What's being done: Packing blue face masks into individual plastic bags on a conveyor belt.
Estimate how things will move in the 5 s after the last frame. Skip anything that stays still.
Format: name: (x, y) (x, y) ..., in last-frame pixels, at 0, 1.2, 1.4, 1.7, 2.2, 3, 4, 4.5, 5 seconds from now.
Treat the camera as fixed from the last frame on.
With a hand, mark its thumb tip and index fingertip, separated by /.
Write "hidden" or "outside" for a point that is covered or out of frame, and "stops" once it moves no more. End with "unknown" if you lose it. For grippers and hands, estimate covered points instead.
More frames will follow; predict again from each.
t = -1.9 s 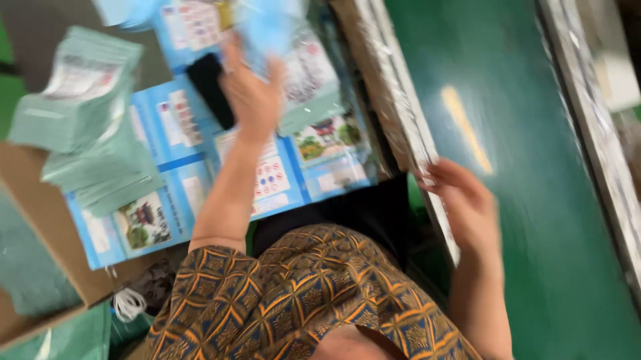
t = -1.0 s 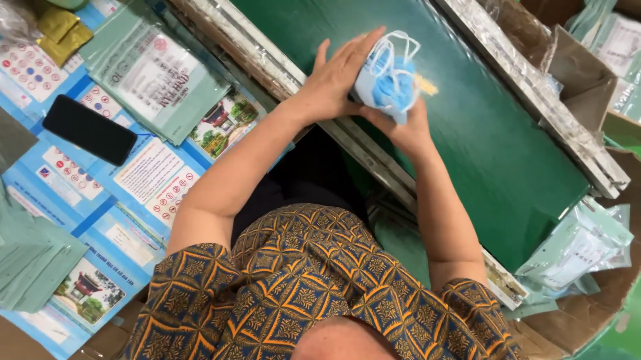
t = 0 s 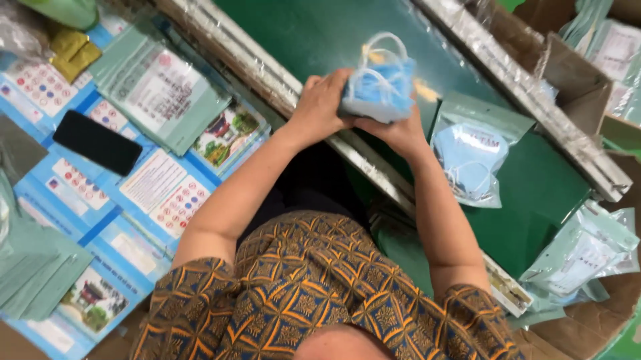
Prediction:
stack of blue face masks: (381, 88) (346, 114) (301, 102) (317, 90) (346, 87) (279, 168) (275, 152) (387, 140) hidden
green and clear plastic bag: (165, 92) (147, 61) (213, 57) (224, 55) (272, 98) (289, 157) (279, 137) (382, 121) (554, 207)
left hand: (355, 119)/(352, 70) (156, 93)/(153, 97) (241, 110)/(240, 104) (211, 96)/(207, 104) (306, 139)/(297, 144) (287, 151)/(284, 132) (242, 114)/(239, 113) (274, 115)/(288, 112) (292, 111)/(292, 97)
right hand: (356, 120)/(370, 83) (332, 132)/(335, 99) (297, 119)/(285, 98) (304, 108)/(306, 92) (321, 111)/(322, 101) (306, 164)/(300, 151) (370, 127)/(371, 125) (454, 115)/(445, 114) (551, 176)/(568, 178)

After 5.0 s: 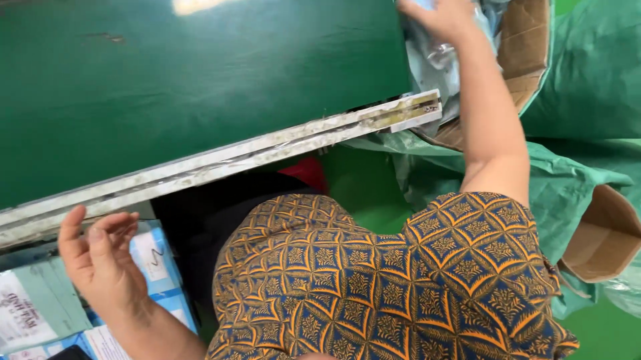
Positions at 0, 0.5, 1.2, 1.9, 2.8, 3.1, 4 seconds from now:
stack of blue face masks: hidden hidden hidden hidden outside outside (144, 156)
left hand: (96, 232)/(85, 216) (102, 211)/(96, 199) (178, 176)/(177, 166) (179, 190)/(174, 182) outside outside (117, 245)/outside
right hand: (408, 18)/(428, 1) (402, 124)/(407, 110) (325, 75)/(334, 38) (361, 129)/(367, 117) (210, 194)/(199, 176) (225, 206)/(211, 188) (151, 191)/(141, 164)

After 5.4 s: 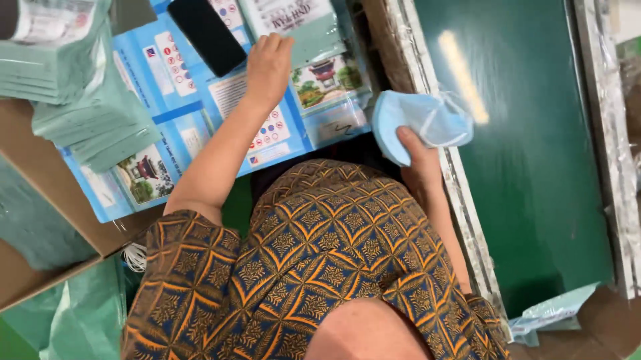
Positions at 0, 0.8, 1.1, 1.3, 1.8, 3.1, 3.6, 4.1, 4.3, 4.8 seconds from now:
stack of blue face masks: (421, 122) (374, 68) (400, 80) (397, 103) (360, 151) (531, 120) hidden hidden hidden hidden
green and clear plastic bag: (292, 18) (334, 19) (371, 140) (369, 145) (361, 147) (551, 116) (556, 282) stops
stack of blue face masks: hidden hidden hidden hidden hidden hidden outside outside outside (500, 105)
left hand: (288, 58)/(293, 48) (329, 45)/(323, 50) (365, 96)/(356, 82) (347, 103)/(347, 99) (372, 115)/(368, 113) (392, 54)/(395, 30) unknown
right hand: (406, 130)/(410, 111) (368, 80)/(370, 64) (397, 97)/(395, 75) (398, 124)/(398, 103) (375, 150)/(375, 136) (604, 190)/(619, 182) (539, 176)/(561, 176) (512, 141)/(529, 131) (481, 115)/(550, 81) (457, 136)/(487, 114)

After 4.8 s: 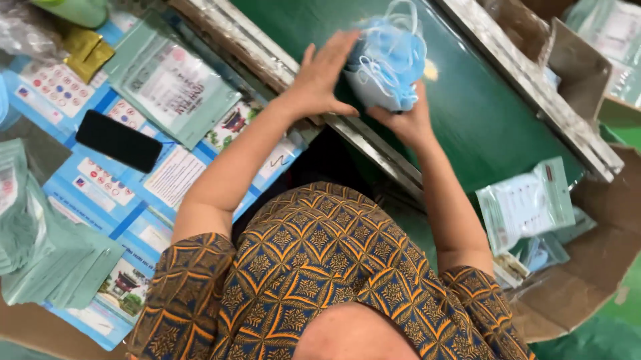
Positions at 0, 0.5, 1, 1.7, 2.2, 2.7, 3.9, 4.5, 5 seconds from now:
stack of blue face masks: (387, 65) (407, 87) (409, 113) (372, 107) (309, 105) (334, 96) hidden (331, 129) hidden
green and clear plastic bag: (172, 88) (172, 88) (172, 88) (179, 82) (238, 68) (306, 128) (291, 138) (329, 113) hidden
left hand: (354, 116)/(357, 35) (377, 122)/(383, 67) (361, 122)/(387, 94) (205, 116)/(204, 109) (259, 107)/(255, 104) (283, 110)/(277, 103) (295, 134)/(292, 126) (282, 95)/(281, 82) (341, 76)/(345, 61)
right hand: (371, 108)/(386, 76) (380, 114)/(426, 73) (384, 120)/(391, 105) (360, 123)/(367, 95) (310, 118)/(305, 101) (331, 108)/(329, 93) (304, 137)/(305, 122) (369, 122)/(372, 96) (401, 97)/(413, 79)

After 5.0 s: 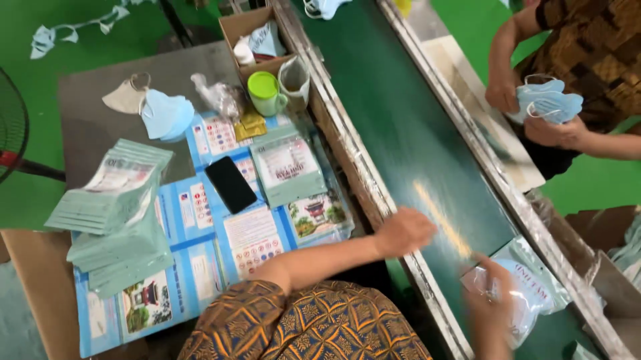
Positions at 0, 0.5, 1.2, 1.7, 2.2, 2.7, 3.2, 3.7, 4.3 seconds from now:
stack of blue face masks: (325, 7) (325, 7) (325, 7) (325, 7) (325, 7) (325, 7) (325, 7) (377, 49) (438, 171)
left hand: (425, 241)/(431, 232) (430, 267)/(440, 243) (431, 258)/(429, 239) (431, 263)/(435, 242) (429, 261)/(430, 244) (428, 259)/(433, 245) (412, 217)/(418, 207) (385, 98)/(390, 44) (414, 202)/(423, 198)
right hand: (468, 276)/(482, 267) (389, 235)/(397, 228) (395, 234)/(401, 228) (395, 234)/(400, 229) (396, 235)/(403, 228) (395, 235)/(401, 228) (399, 234)/(410, 224) (409, 239)/(418, 227) (406, 235)/(443, 210)

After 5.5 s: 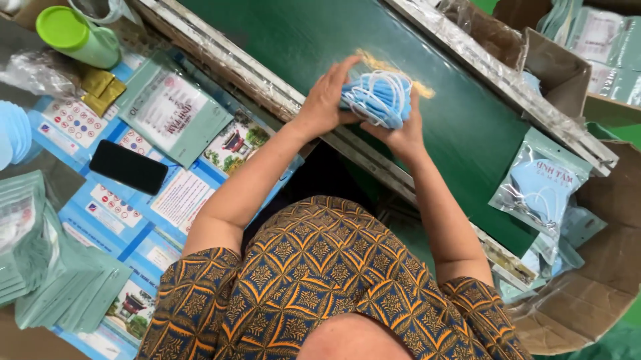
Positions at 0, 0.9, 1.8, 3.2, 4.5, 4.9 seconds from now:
stack of blue face masks: (378, 98) (354, 133) (292, 172) (269, 173) (348, 147) (537, 215)
green and clear plastic bag: (173, 110) (173, 110) (177, 114) (273, 162) (352, 134) (533, 209)
left hand: (362, 116)/(357, 59) (348, 153)/(357, 122) (202, 133)/(199, 133) (275, 129)/(276, 131) (304, 114)/(306, 108) (335, 91)/(335, 84)
right hand: (358, 127)/(386, 81) (359, 159)/(356, 131) (315, 187)/(312, 167) (312, 169)/(306, 158) (405, 116)/(408, 114) (425, 133)/(434, 124)

